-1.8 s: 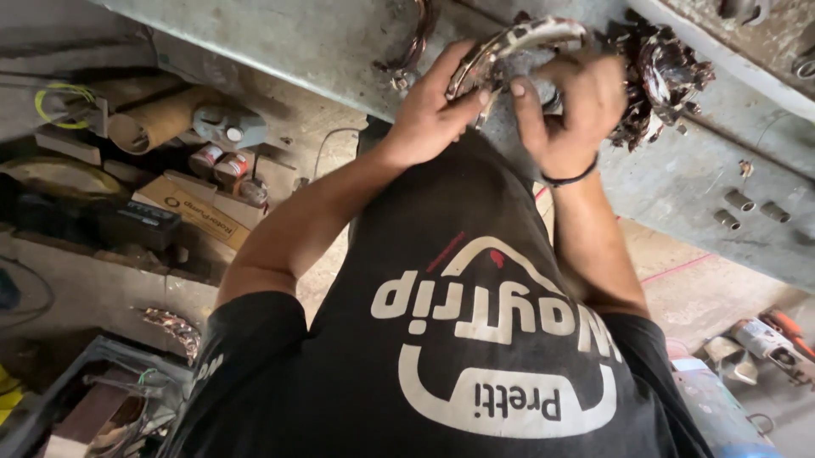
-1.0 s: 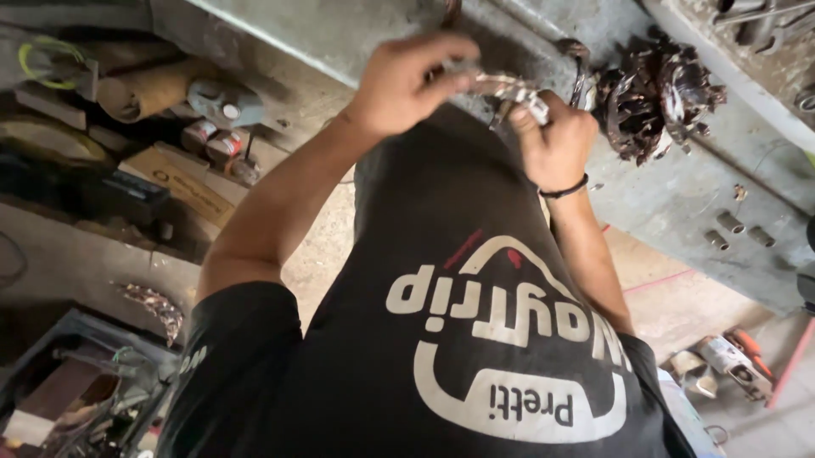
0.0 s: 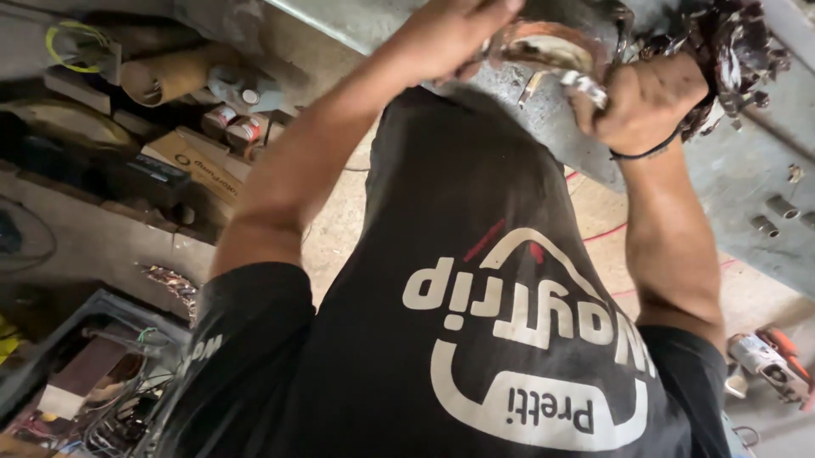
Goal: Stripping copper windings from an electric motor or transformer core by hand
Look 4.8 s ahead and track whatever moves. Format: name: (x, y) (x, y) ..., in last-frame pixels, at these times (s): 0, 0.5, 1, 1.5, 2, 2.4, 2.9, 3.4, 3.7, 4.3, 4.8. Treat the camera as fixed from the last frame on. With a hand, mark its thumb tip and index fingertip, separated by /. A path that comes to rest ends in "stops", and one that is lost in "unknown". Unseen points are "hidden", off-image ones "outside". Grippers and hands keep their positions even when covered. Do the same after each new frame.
curved copper winding with white insulation: (535, 38) (598, 66) outside outside stops
short copper winding piece with paper lining: hidden hidden (695, 74) (576, 104) (574, 104) (592, 84) (605, 72) (583, 39) (585, 58) (596, 48) (614, 7)
left hand: (519, 5)/(501, 45) (534, 79)/(515, 94) outside (566, 34)/(587, 39) (591, 94)/(601, 79) (580, 93)/(595, 78) (594, 75)/(582, 78) (569, 21)/(575, 28) (563, 29)/(583, 28) (595, 52)/(595, 43) (591, 36)/outside
right hand: (573, 89)/(624, 98) (592, 140)/(638, 101) (694, 134)/(701, 125) (592, 135)/(598, 149) (554, 129)/(570, 117) (574, 107)/(588, 110) (591, 100)/(598, 114) (669, 57)/(669, 47) (596, 94)/(608, 61) (544, 98)/(541, 110) (567, 63)/(572, 88)

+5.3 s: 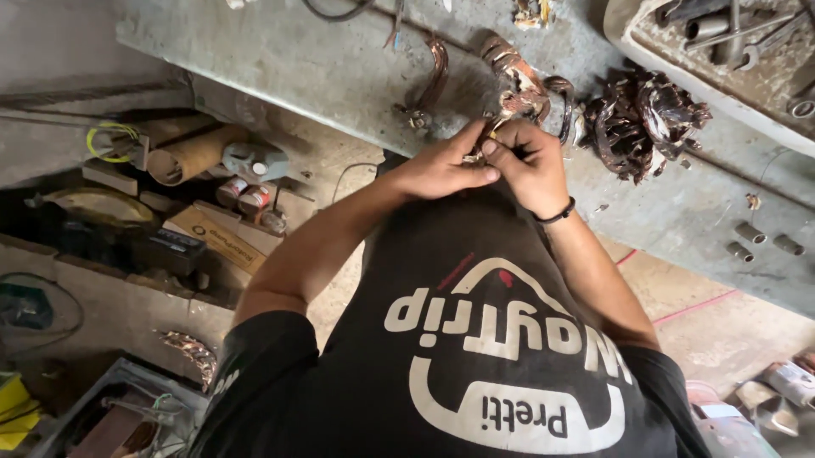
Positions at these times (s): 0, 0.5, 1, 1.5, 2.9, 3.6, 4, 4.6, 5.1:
short copper winding piece with paper lining: (517, 109) (389, 57) (467, 87) (493, 101) (505, 151) (551, 139) (547, 130) (554, 132) (563, 152)
left hand: (499, 177)/(504, 125) (391, 120)/(429, 70) (479, 146)/(478, 135) (497, 152)/(485, 136) (509, 132)/(518, 122) (457, 68)/(476, 64) (520, 157)/(536, 110) (523, 162)/(539, 142) (522, 194)/(547, 157)
right hand: (485, 142)/(494, 151) (549, 136)/(549, 149) (525, 112)/(528, 104) (484, 110)/(522, 123) (507, 138)/(512, 160) (534, 151)/(517, 142) (533, 145)/(552, 109) (550, 132)/(559, 129) (589, 155)/(585, 135)

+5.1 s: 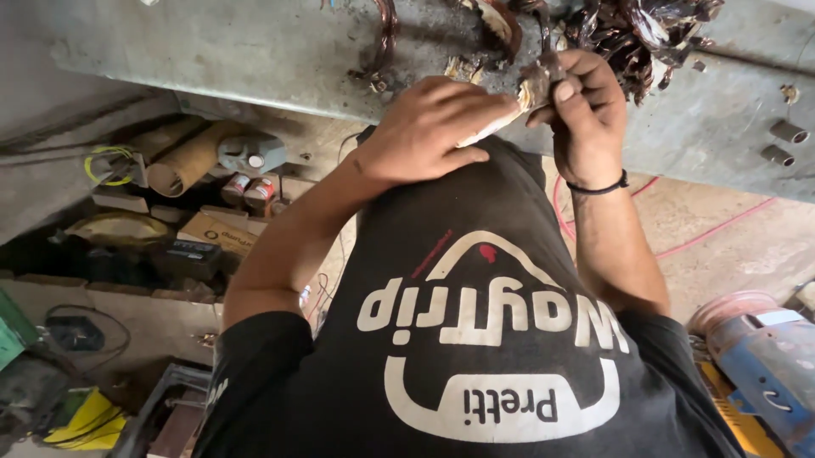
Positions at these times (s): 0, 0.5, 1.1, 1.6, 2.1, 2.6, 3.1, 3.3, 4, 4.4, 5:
curved copper winding with white insulation: (499, 22) (499, 22) (499, 22) (499, 22) (482, 63) (470, 78) (474, 96) (487, 105) (471, 69) (463, 53) (457, 27)
short copper winding piece with paper lining: (532, 89) (497, 97) (671, 74) hidden hidden hidden hidden hidden hidden hidden hidden
left hand: (495, 147)/(511, 101) (489, 114)/(472, 109) (460, 98)/(435, 107) (446, 12)/outside (455, 78)/(444, 44) (461, 84)/(446, 72) (461, 101)/(459, 91) (471, 101)/(467, 92) (454, 80)/(455, 61) (441, 53)/(440, 34) (416, 40)/(426, 32)
right hand: (561, 87)/(558, 63) (510, 91)/(512, 88) (695, 59)/(685, 53) (657, 20)/(672, 8) (490, 83)/(513, 61) (469, 93)/(486, 87) (491, 112)/(485, 122) (503, 142)/(500, 137) (491, 61)/(510, 69) (451, 133)/(462, 132) (484, 45)/(499, 20)

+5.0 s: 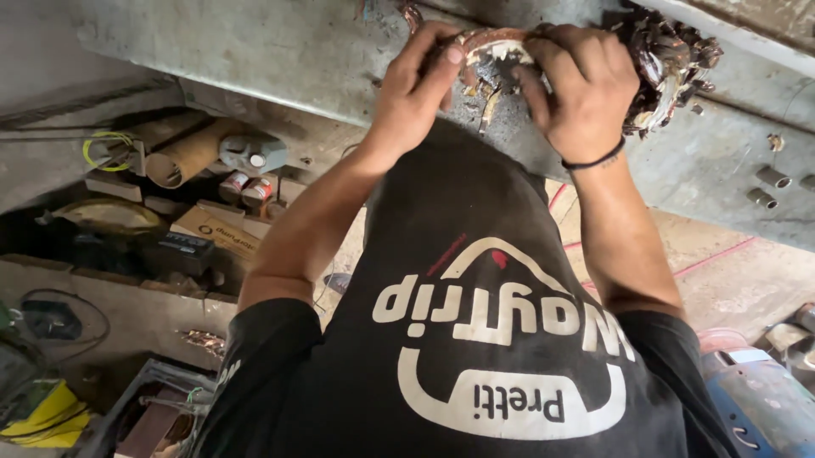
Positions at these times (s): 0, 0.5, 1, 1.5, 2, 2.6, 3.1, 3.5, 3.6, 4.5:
curved copper winding with white insulation: (494, 43) (493, 45) (497, 44) (482, 82) (491, 80) (563, 184) (520, 133) (512, 132) (507, 127) (492, 119)
left hand: (457, 50)/(464, 45) (451, 61)/(458, 46) (447, 54)/(455, 43) (435, 55)/(445, 78) (445, 58)/(468, 75) (502, 103)/(517, 101) (528, 141)/(524, 118) (506, 122)/(479, 124) (501, 113)/(476, 117) (479, 108)/(472, 109)
right hand: (517, 62)/(533, 41) (532, 37)/(545, 48) (556, 26)/(573, 15) (492, 99)/(508, 70) (540, 112)/(540, 90) (563, 191)/(565, 154) (522, 144)/(538, 113) (489, 138)/(521, 112) (478, 140)/(514, 114) (482, 118)/(512, 112)

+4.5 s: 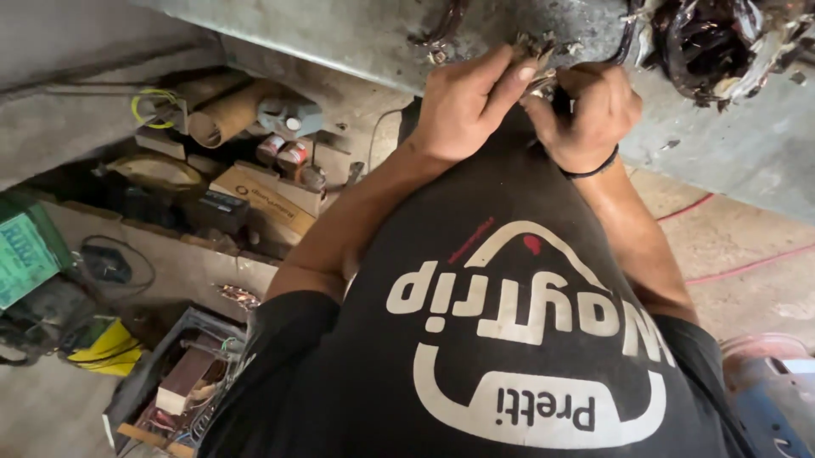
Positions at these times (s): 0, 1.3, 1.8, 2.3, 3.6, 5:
curved copper winding with white insulation: (540, 84) (522, 118) (511, 83) (545, 111) (548, 69) (546, 125)
long dark winding strip with white paper: hidden (566, 149) (563, 95) (648, 108) (775, 51) (775, 51)
left hand: (525, 69)/(517, 71) (520, 57)/(515, 79) (515, 26)/(478, 61) (481, 67)/(453, 75) (517, 73)/(506, 68) (553, 88)/(510, 103)
right hand: (528, 83)/(565, 77) (596, 97)/(555, 139) (540, 167)/(549, 55) (752, 84)/(713, 90) (584, 89)/(606, 50) (543, 106)/(593, 117)

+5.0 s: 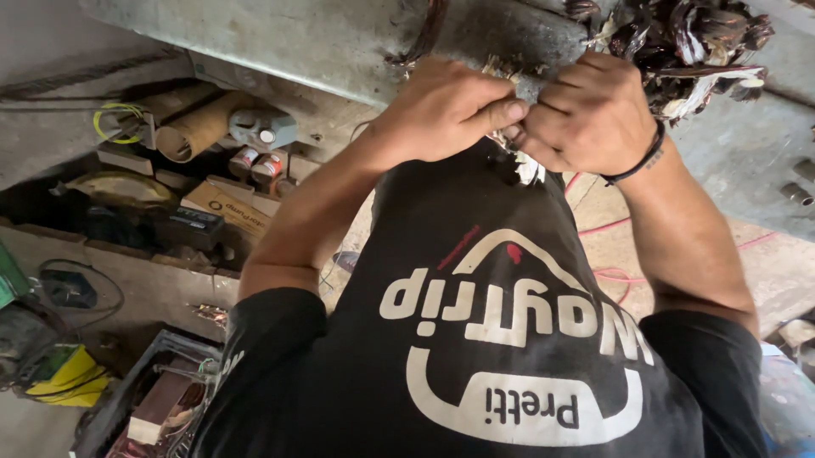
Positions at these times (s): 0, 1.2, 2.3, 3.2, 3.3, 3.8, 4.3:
curved copper winding with white insulation: (517, 142) (526, 128) (515, 116) (462, 104) (460, 104) (470, 131) (455, 135)
left hand: (523, 109)/(483, 122) (534, 95)/(501, 104) (508, 78)/(478, 96) (447, 75)/(421, 99) (447, 74)/(421, 101) (459, 105)/(438, 123) (446, 113)/(425, 129)
right hand: (514, 125)/(560, 134) (563, 153)/(578, 158) (561, 79)/(559, 87) (466, 91)/(486, 83) (469, 84)/(485, 80) (466, 112)/(476, 109) (458, 126)/(472, 113)

